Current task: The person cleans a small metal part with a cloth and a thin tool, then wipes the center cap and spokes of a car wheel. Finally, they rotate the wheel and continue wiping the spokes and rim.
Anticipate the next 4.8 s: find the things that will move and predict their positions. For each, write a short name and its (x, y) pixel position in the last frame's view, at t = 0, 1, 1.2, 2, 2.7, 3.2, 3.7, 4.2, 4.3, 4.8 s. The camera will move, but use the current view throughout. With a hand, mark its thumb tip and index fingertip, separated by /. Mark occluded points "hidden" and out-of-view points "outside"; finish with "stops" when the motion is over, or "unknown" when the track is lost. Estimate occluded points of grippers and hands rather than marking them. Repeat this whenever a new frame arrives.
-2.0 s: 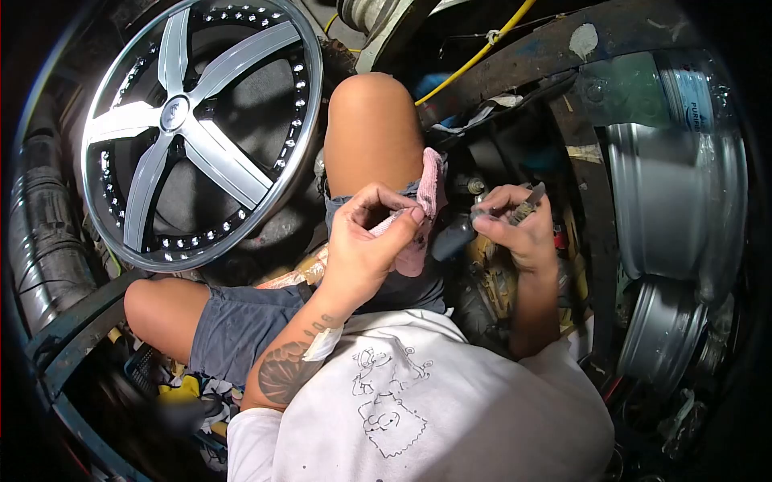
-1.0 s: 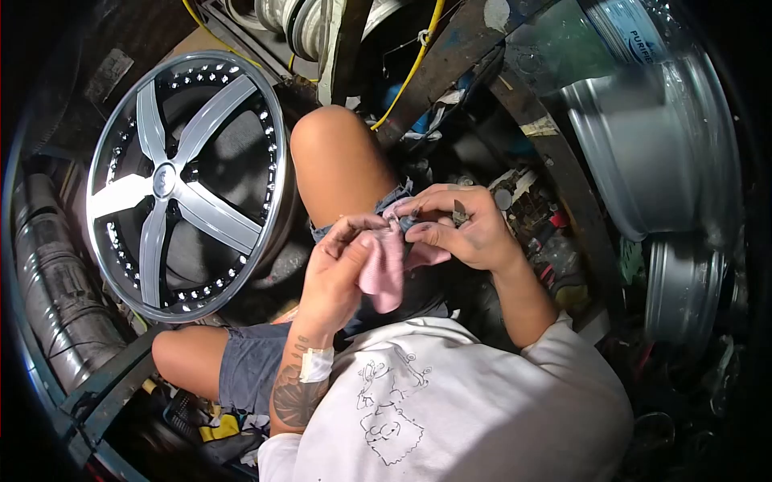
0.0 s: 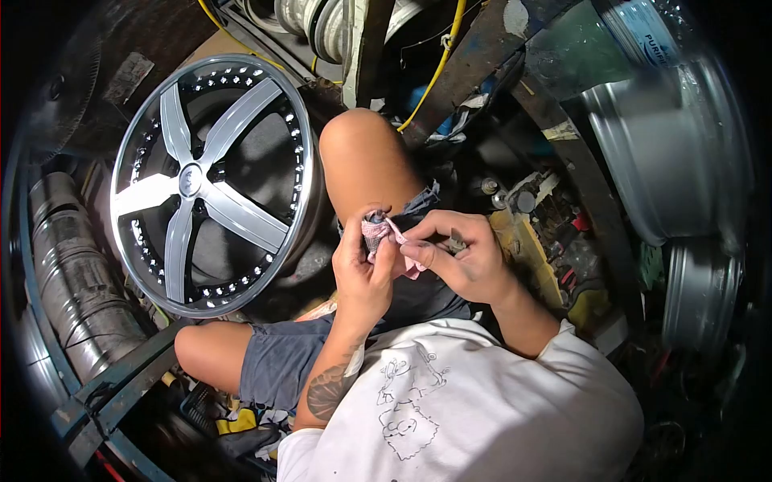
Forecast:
pink knitted cloth: (388, 241) (381, 235) (372, 239) (396, 253) (360, 282) (374, 276) (353, 291) (309, 294) (289, 298) (129, 251)
small dark gray part: (375, 223) (372, 219) (369, 216) (398, 220) (360, 254) (369, 249) (350, 280) (309, 273) (286, 275) (120, 250)
thin blade tool with wrapped handle: (454, 242) (445, 218) (443, 233) (442, 221) hidden hidden hidden hidden hidden hidden
left hand: (390, 235)/(381, 208) (400, 249)/(361, 192) (401, 244)/(361, 188) (382, 259)/(372, 222) (343, 256)/(344, 255) (347, 262)/(355, 254) (323, 295)/(329, 280) (297, 321)/(287, 303) (275, 316)/(260, 281) (121, 264)/(129, 226)
right hand: (412, 251)/(410, 247) (403, 242)/(387, 238) (410, 254)/(378, 236) (394, 244)/(401, 220) (477, 243)/(479, 226) (471, 228)/(468, 225) (342, 322)/(321, 264) (307, 309)/(300, 268) (288, 308)/(285, 267) (118, 269)/(121, 224)

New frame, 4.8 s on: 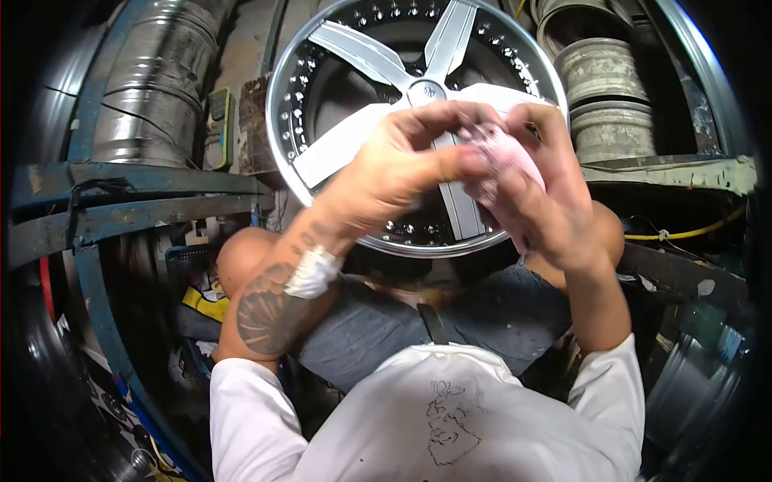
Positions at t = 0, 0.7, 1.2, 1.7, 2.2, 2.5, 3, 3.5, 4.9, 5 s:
pink knitted cloth: (501, 163) (430, 111) (440, 146) (429, 151) (435, 149) (444, 113) (433, 93) (435, 92) (353, 103) (362, 90)
small dark gray part: (474, 135) (407, 97) (411, 142) (401, 153) (411, 159) (438, 134) (440, 111) (437, 108) (361, 85) (368, 69)
left hand: (480, 160)/(491, 124) (415, 106)/(422, 88) (421, 153)/(426, 123) (412, 164)/(415, 139) (426, 169)/(422, 144) (433, 136)/(428, 109) (421, 114)/(405, 80) (418, 104)/(403, 76) (447, 108)/(428, 113) (456, 133)/(435, 136)
right hand: (501, 176)/(499, 115) (449, 103)/(416, 93) (440, 159)/(429, 126) (434, 155)/(415, 136) (443, 147)/(420, 137) (468, 108)/(446, 104) (460, 96)/(436, 97) (467, 91)/(448, 85) (366, 96)/(344, 92) (371, 94)/(349, 87)

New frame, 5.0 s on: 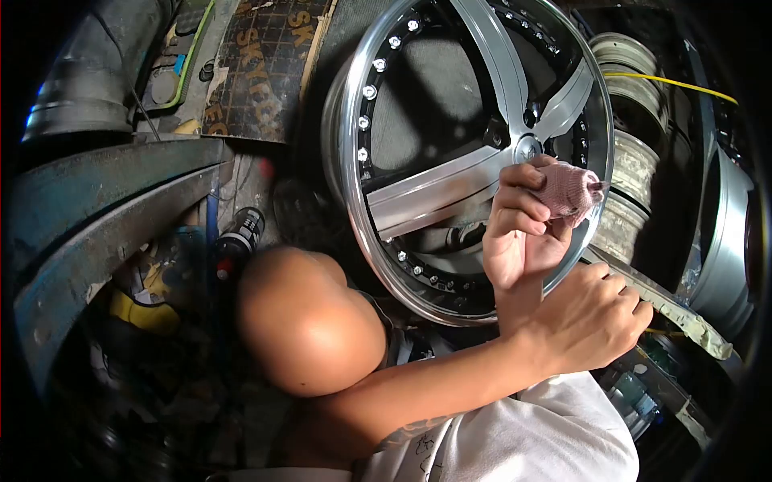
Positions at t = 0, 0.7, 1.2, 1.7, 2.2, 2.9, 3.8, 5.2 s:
pink knitted cloth: (564, 192) (461, 207) (555, 188) (513, 255) (532, 227) (499, 210) (443, 195) (437, 195)
small dark gray part: (597, 187) (410, 209) hidden hidden hidden (444, 212) hidden hidden
left hand: (626, 324)/(615, 320) (627, 302)/(617, 300) (619, 326)/(605, 324) (613, 341)/(602, 335) (613, 343)/(604, 336) (615, 306)/(600, 308) (610, 307)/(598, 309) (607, 311)/(595, 309)
right hand: (576, 212)/(539, 159) (461, 221)/(469, 182) (571, 210)/(535, 167) (528, 275)/(500, 231) (564, 242)/(536, 198) (499, 221)/(504, 188) (445, 208)/(444, 176) (439, 201)/(439, 175)

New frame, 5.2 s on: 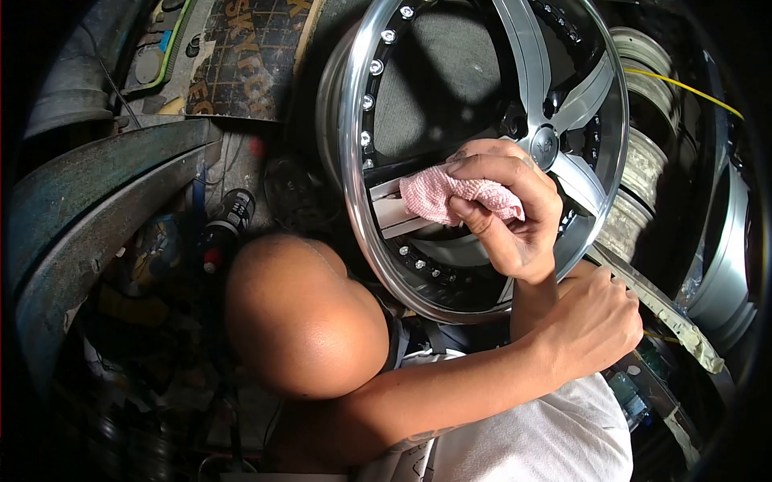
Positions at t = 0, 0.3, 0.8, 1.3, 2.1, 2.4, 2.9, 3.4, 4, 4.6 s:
right hand: (456, 202)/(460, 173) (455, 203)/(459, 175) (458, 201)/(459, 174) (455, 202)/(462, 176) (457, 200)/(465, 172) (460, 198)/(467, 173) (465, 197)/(471, 171) stops

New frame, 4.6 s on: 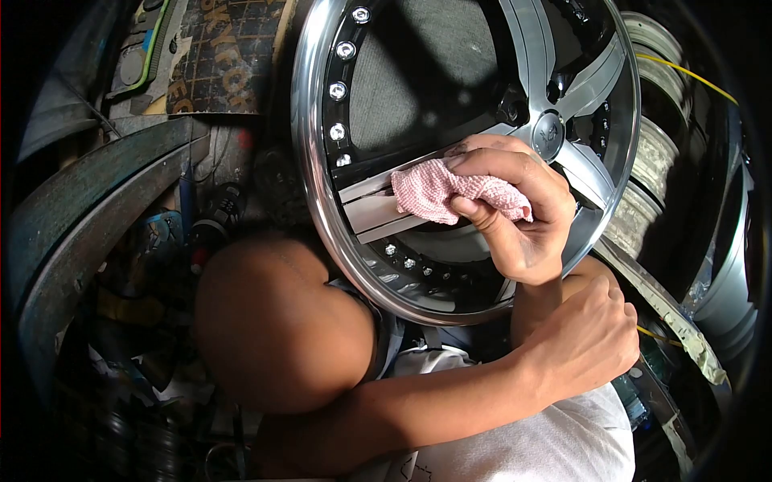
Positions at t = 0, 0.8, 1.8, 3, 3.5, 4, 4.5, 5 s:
pink knitted cloth: (454, 192) (456, 189) hidden (476, 185) (483, 183) (487, 182) (482, 185) (481, 185)

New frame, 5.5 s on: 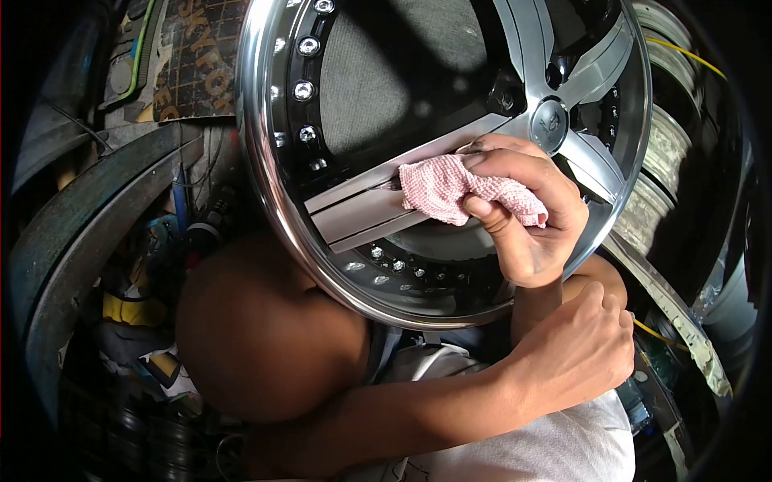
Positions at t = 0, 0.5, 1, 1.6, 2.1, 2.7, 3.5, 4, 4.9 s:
pink knitted cloth: (464, 189) (469, 189) (473, 188) (475, 189) (479, 188) (479, 181) (482, 179) (485, 178) (484, 186)

